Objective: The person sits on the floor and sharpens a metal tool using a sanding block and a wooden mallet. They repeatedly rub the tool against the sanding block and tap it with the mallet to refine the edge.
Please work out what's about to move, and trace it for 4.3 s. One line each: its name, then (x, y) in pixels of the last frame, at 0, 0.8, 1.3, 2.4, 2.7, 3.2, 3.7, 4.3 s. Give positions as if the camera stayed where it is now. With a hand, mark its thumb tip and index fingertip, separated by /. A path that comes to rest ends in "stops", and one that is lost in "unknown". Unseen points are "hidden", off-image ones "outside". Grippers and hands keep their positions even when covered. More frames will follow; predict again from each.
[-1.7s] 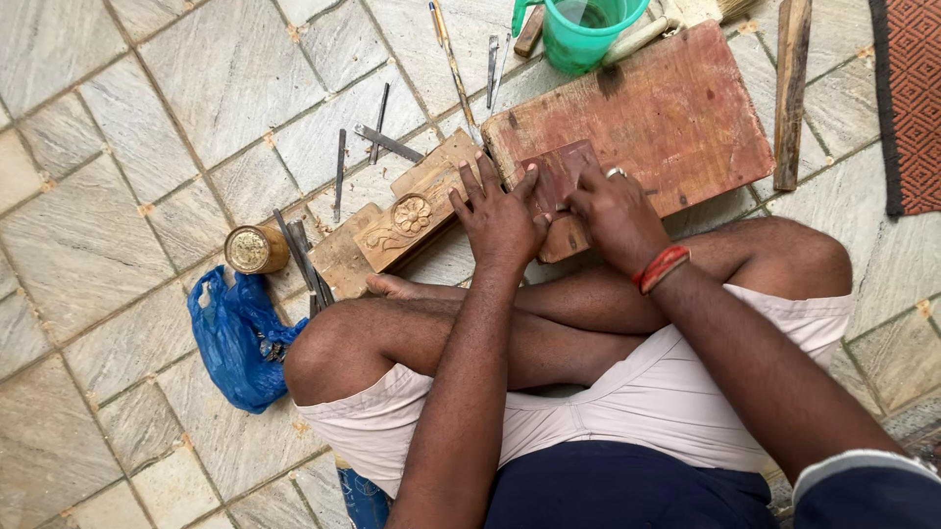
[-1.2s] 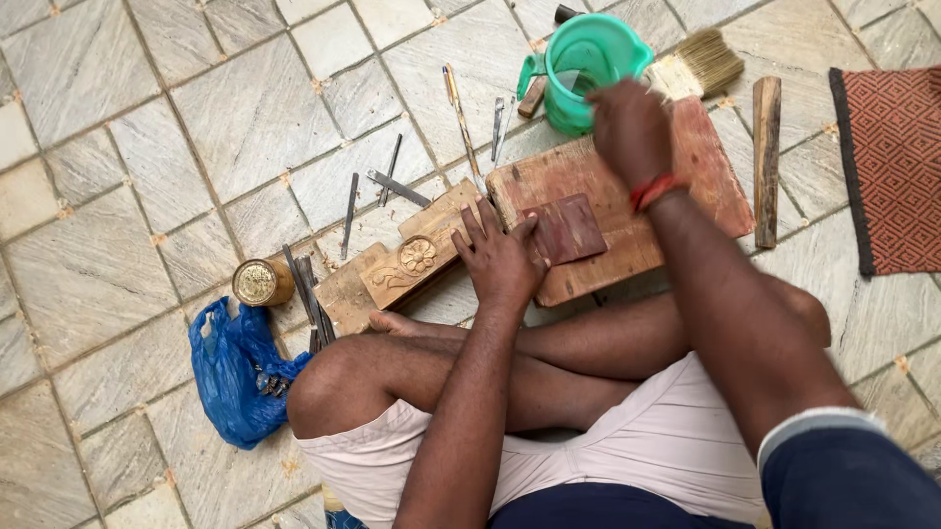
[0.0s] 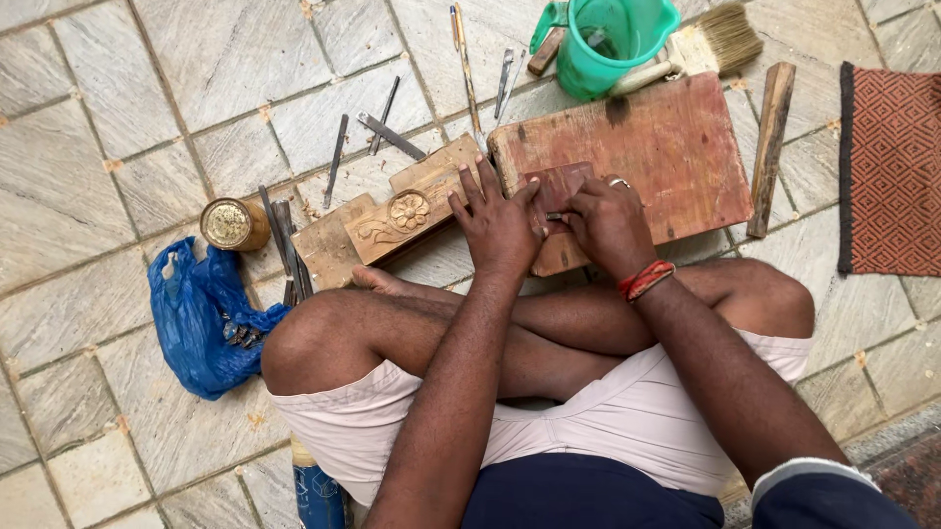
thin metal chisel: (562, 216) (567, 219) (570, 221) (568, 206) (567, 202) (573, 214) (559, 195) (592, 150)
right hand: (569, 216)/(571, 212) (564, 202)/(568, 200) (565, 215)/(567, 211) (562, 199)/(570, 198) (568, 205)/(568, 202) (572, 216)/(574, 210) (557, 196)/(564, 198) (598, 157)/(589, 152)

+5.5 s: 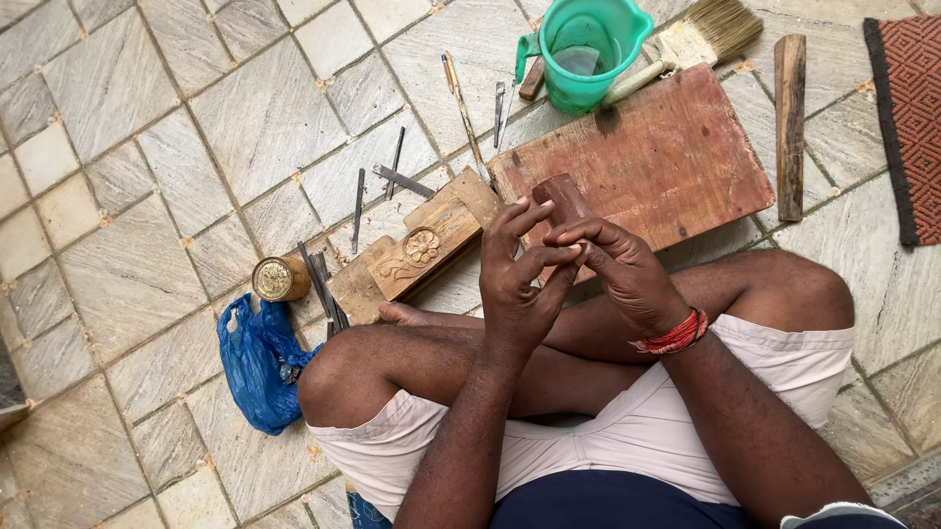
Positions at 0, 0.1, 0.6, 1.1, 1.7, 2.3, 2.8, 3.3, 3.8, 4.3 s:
thin metal chisel: (576, 250) (577, 248) (537, 255) (505, 261) (495, 242) (510, 241) (519, 239) (519, 247) stops
folded reddish-brown sandpaper: (562, 203) (562, 203) (562, 203) (563, 205) (543, 220) (549, 231) (552, 225) (543, 218) (552, 225) (573, 234)
left hand: (585, 260)/(574, 254) (585, 261)/(574, 254) (534, 237)/(578, 260) (462, 223)/(490, 236) (524, 222)/(520, 219) (544, 229)/(532, 211) (543, 228)/(548, 223) (546, 237)/(550, 220) (548, 231)/(552, 217) (528, 223)/(546, 216)
right hand: (578, 248)/(561, 242) (578, 248)/(560, 243) (569, 271)/(555, 274) (561, 224)/(593, 214) (555, 248)/(558, 216) (573, 236)/(563, 215) (573, 236)/(571, 204) (562, 231)/(562, 211) (569, 242)/(566, 217) (577, 244)/(576, 233)

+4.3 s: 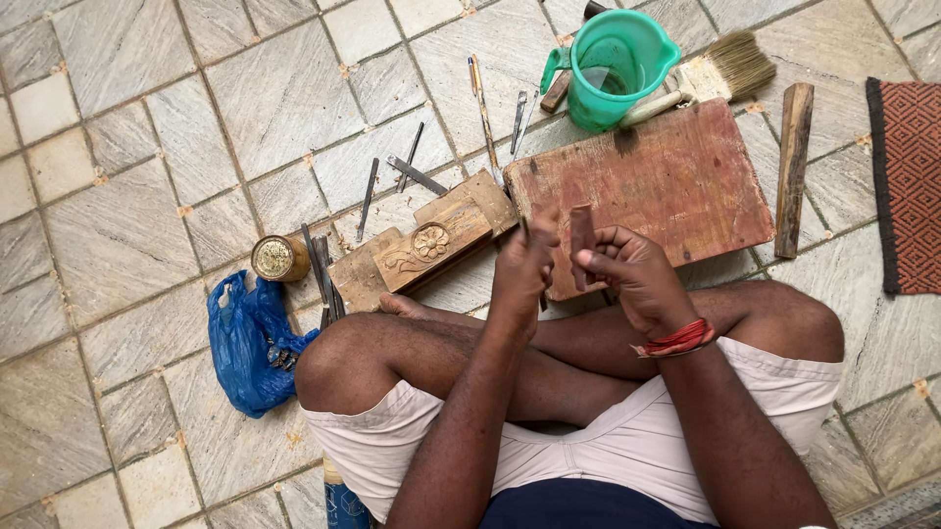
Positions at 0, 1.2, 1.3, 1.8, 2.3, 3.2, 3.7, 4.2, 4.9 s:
thin metal chisel: (532, 257) (501, 275) (490, 270) (503, 280) (507, 274) (501, 269) (503, 275) (510, 286) (525, 284)
folded reddish-brown sandpaper: (582, 245) (526, 291) (536, 320) (512, 270) (560, 325) (526, 293) (550, 346) (513, 269) (532, 270)
left hand: (542, 229)/(557, 226) (454, 211)/(468, 235) (448, 208)/(461, 233) (461, 214)/(475, 237) (464, 202)/(477, 230) (468, 211)/(480, 237) (461, 209)/(475, 236) (471, 215)/(484, 241) (487, 215)/(501, 241)
right hand: (586, 256)/(585, 245) (531, 311)/(536, 304) (540, 331)/(543, 324) (519, 291)/(522, 280) (564, 346)/(564, 329) (537, 316)/(543, 306) (557, 359)/(557, 346) (526, 293)/(530, 283) (542, 297)/(547, 287)

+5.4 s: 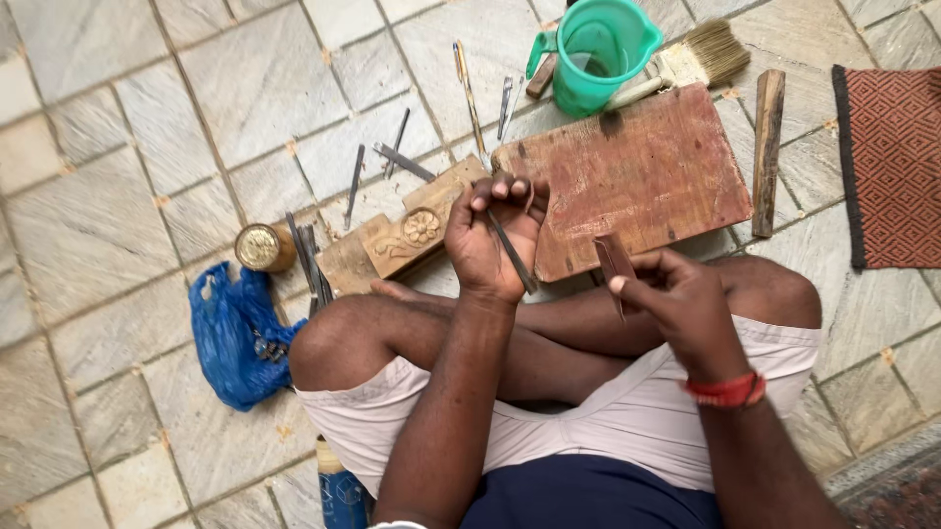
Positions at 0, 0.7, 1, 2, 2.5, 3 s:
folded reddish-brown sandpaper: (616, 270) (596, 193) stops
left hand: (469, 183)/(479, 208) (486, 206)/(488, 217) (489, 211)/(493, 220) (484, 216)/(489, 222) stops
right hand: (617, 280)/(618, 271) (548, 298)/(549, 262) (545, 291)/(546, 269) (548, 284)/(540, 272) (549, 284)/(539, 273) (551, 280)/(548, 269)

